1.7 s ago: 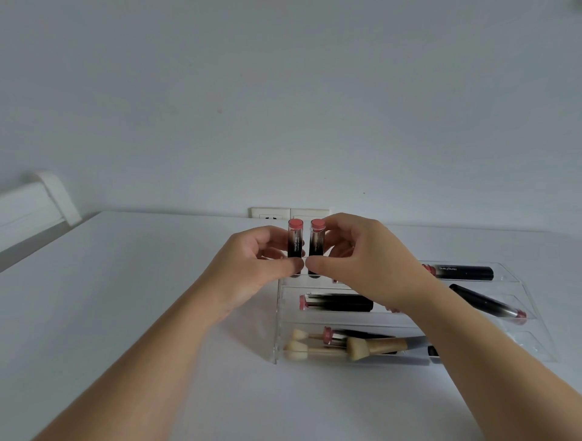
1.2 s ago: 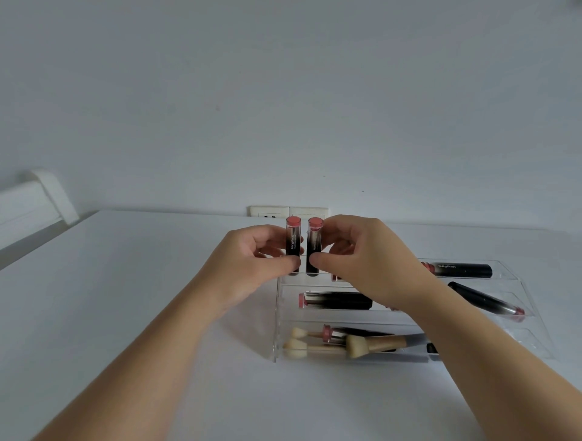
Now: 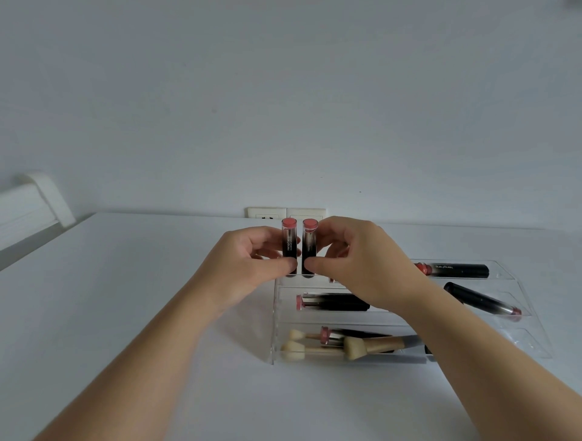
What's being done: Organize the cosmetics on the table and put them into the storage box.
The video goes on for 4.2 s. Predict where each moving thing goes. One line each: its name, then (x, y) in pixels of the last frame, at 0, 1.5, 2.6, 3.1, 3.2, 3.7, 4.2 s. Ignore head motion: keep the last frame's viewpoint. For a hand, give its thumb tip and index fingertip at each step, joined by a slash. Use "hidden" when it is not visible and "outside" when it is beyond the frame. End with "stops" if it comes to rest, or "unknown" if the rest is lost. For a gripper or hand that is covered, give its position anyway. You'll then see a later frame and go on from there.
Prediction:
black lipstick with coral cap: hidden hidden (364, 274) (372, 275) (371, 270) (353, 245) (355, 235)
left hand: (297, 264)/(304, 239) (300, 265)/(304, 241) (300, 267)/(302, 250) stops
right hand: (307, 261)/(303, 246) (305, 263)/(300, 237) (341, 269)/(344, 273) (352, 268)/(358, 272) (352, 262)/(357, 266) (354, 232)/(347, 234) (353, 228)/(342, 214)

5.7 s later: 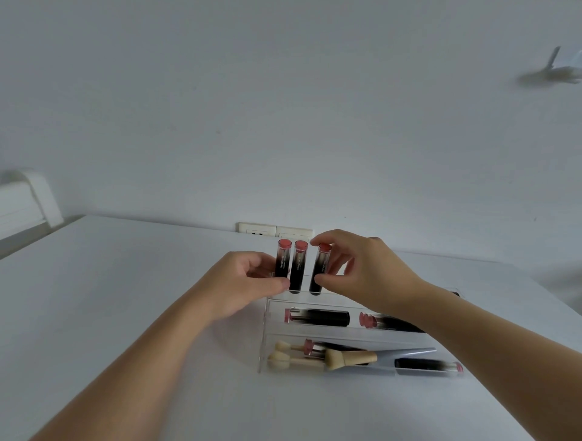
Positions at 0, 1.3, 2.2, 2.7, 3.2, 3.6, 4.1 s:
black lipstick with red cap: (423, 294) (423, 294) (423, 294) (423, 294) (423, 294) (448, 297) (373, 263)
left hand: (290, 285)/(294, 267) (290, 283)/(294, 265) (290, 284)/(294, 267) (290, 283)/(292, 266) (292, 286)/(289, 272) (291, 286)/(287, 274) (289, 286)/(285, 276)
right hand: (317, 277)/(308, 247) (308, 280)/(304, 245) (307, 281)/(302, 242) (346, 270)/(339, 244) (401, 295)/(394, 289) (410, 294)/(406, 292) (355, 248)/(353, 235)

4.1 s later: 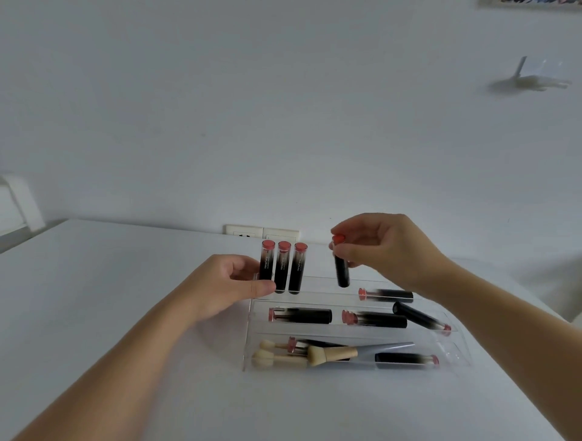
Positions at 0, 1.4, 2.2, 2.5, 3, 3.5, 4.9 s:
black lipstick with red cap: (341, 260) (313, 269) stops
right hand: (336, 248)/(334, 235) (307, 276)/(301, 234) (309, 283)/(300, 229) (306, 283)/(299, 228) (304, 284)/(298, 229) (295, 278)/(297, 218) (289, 284)/(291, 222)

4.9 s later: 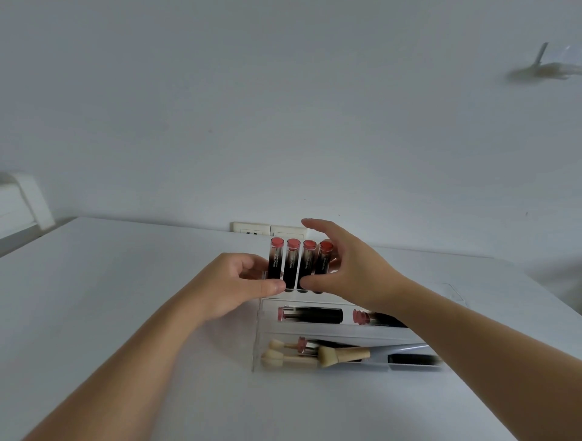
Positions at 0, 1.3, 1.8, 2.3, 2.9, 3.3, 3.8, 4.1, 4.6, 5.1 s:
black lipstick with red cap: (322, 264) (336, 265) stops
black lipstick with rose cap: (311, 314) (311, 314) (311, 314) (308, 314) (282, 284) (271, 299) (273, 297) (274, 296) stops
black lipstick with rose cap: hidden hidden hidden hidden (315, 322) (316, 323) (321, 321) (319, 317) (318, 306) (329, 286)
left hand: (285, 284)/(284, 270) (276, 267)/(280, 254) (231, 230)/(225, 252) (294, 315)/(296, 289) (259, 277)/(265, 262) (271, 281)/(275, 267) (277, 285)/(283, 264) (277, 297)/(287, 260) (279, 300)/(283, 255) (311, 291)/(318, 244)
right hand: (299, 282)/(299, 219) (377, 286)/(378, 285) (329, 301)/(323, 298) (327, 313)/(324, 308) (318, 299)/(309, 301) (306, 307)/(311, 311) (312, 311)/(315, 313) (311, 306)/(311, 306) (315, 295)/(311, 298) (331, 270)/(324, 286)

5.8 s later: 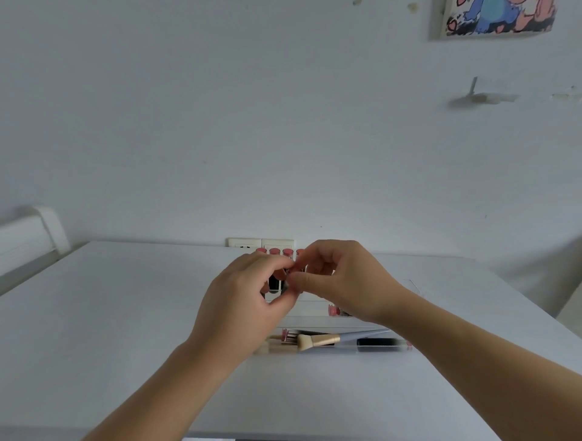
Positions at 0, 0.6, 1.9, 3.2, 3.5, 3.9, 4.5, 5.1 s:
black lipstick with rose cap: (290, 280) (291, 280) (277, 296) stops
left hand: (295, 287)/(294, 265) (300, 295)/(292, 268) (258, 320)/(263, 277) stops
right hand: (286, 276)/(292, 275) (301, 266)/(289, 261) (277, 281)/(273, 279) (279, 292)/(265, 275) (278, 296)/(265, 275) stops

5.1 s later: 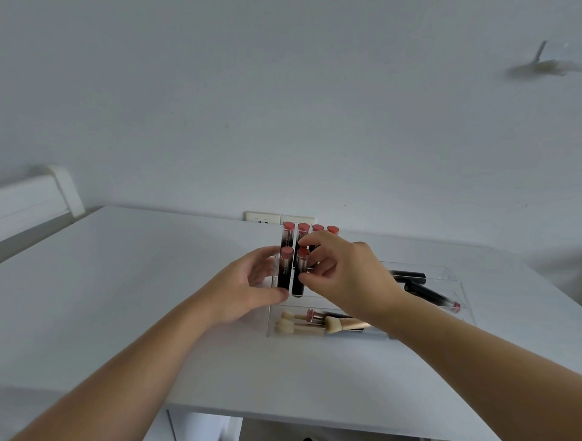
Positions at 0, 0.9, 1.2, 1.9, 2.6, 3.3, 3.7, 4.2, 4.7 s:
black lipstick with pink cap: hidden (387, 295) (383, 294) (338, 269) (317, 274) stops
right hand: (303, 273)/(295, 249) (371, 291)/(368, 285) (366, 296)/(362, 291) (333, 256)/(331, 253) (319, 263)/(317, 260) (318, 263)/(316, 260) (317, 260)/(315, 262) (318, 277)/(313, 261) (316, 275)/(316, 274)

